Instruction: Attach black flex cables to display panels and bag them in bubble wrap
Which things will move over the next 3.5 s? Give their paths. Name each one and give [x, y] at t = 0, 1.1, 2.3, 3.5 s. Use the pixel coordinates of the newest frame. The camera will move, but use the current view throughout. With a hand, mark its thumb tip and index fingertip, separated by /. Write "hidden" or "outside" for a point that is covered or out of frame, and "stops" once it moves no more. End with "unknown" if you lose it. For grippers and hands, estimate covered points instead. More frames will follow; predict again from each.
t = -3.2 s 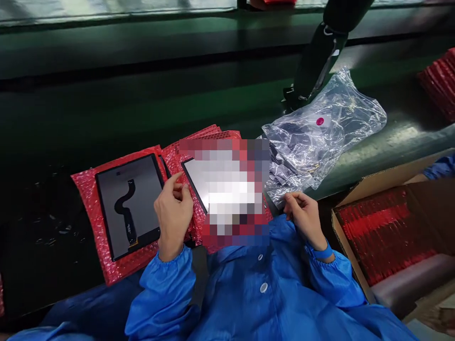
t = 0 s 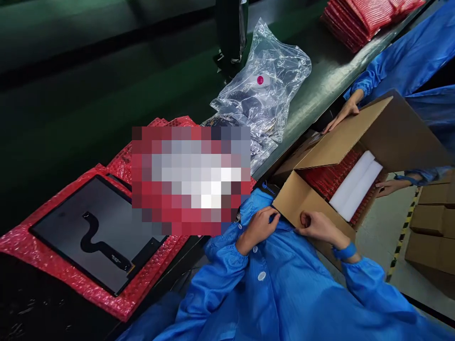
left hand: [277, 215]/[280, 217] [270, 215]/[271, 213] [269, 211]/[272, 213] [260, 212]/[262, 213]
right hand: [298, 229]/[306, 226] [273, 199]/[277, 201] [299, 197]/[298, 208] [272, 211]/[276, 215]

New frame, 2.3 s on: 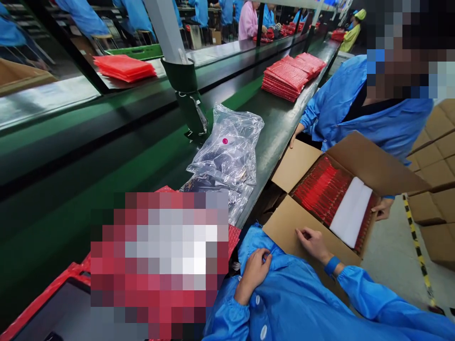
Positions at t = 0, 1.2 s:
left hand: [270, 255]/[275, 257] [262, 259]/[265, 259]
right hand: [295, 230]/[299, 242] [274, 253]/[281, 256]

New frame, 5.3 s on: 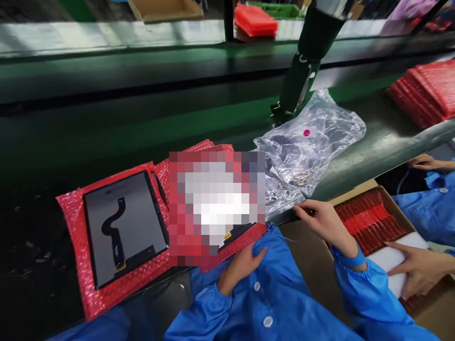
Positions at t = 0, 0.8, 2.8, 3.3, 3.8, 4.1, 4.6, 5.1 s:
black curved flex cable: hidden hidden [233, 196] [229, 191] [225, 197] [222, 197] [219, 197] [217, 198]
left hand: [265, 248]/[267, 242] [236, 249]/[207, 217] unknown
right hand: [294, 211]/[293, 218] [278, 193]/[283, 191] [235, 209]/[242, 206] [220, 222]/[235, 219] [219, 234]/[231, 233] [222, 233]/[234, 233] stops

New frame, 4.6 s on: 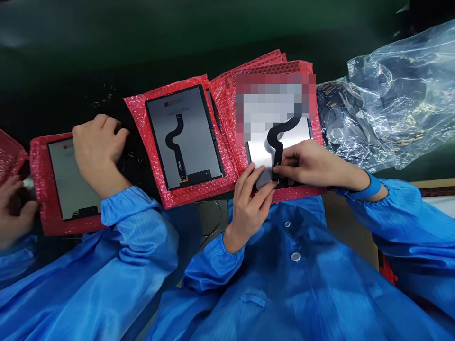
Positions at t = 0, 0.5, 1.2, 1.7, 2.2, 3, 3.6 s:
black curved flex cable: [277, 132] [274, 133] [269, 137] [271, 137] [271, 135] [265, 138] [264, 136]
left hand: [270, 191]/[276, 185] [270, 190]/[275, 185] [272, 191]/[271, 184] [270, 191]/[277, 186] [268, 188]/[277, 183] [265, 193]/[265, 183] [244, 166]/[243, 178]
right hand: [271, 173]/[283, 177] [272, 173]/[281, 178] [273, 175]/[286, 183] [276, 177]/[289, 183] [276, 175]/[290, 181] [291, 150]/[292, 149] [301, 148]/[307, 139]

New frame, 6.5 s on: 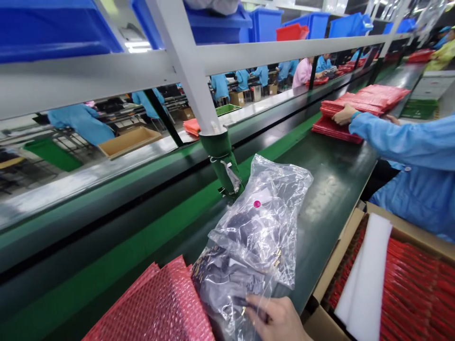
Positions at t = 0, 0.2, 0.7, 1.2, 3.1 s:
right hand: [248, 311]/[242, 302] [248, 308]/[242, 308] [241, 312]/[241, 309] [239, 312]/[243, 313] [260, 320]/[269, 327]

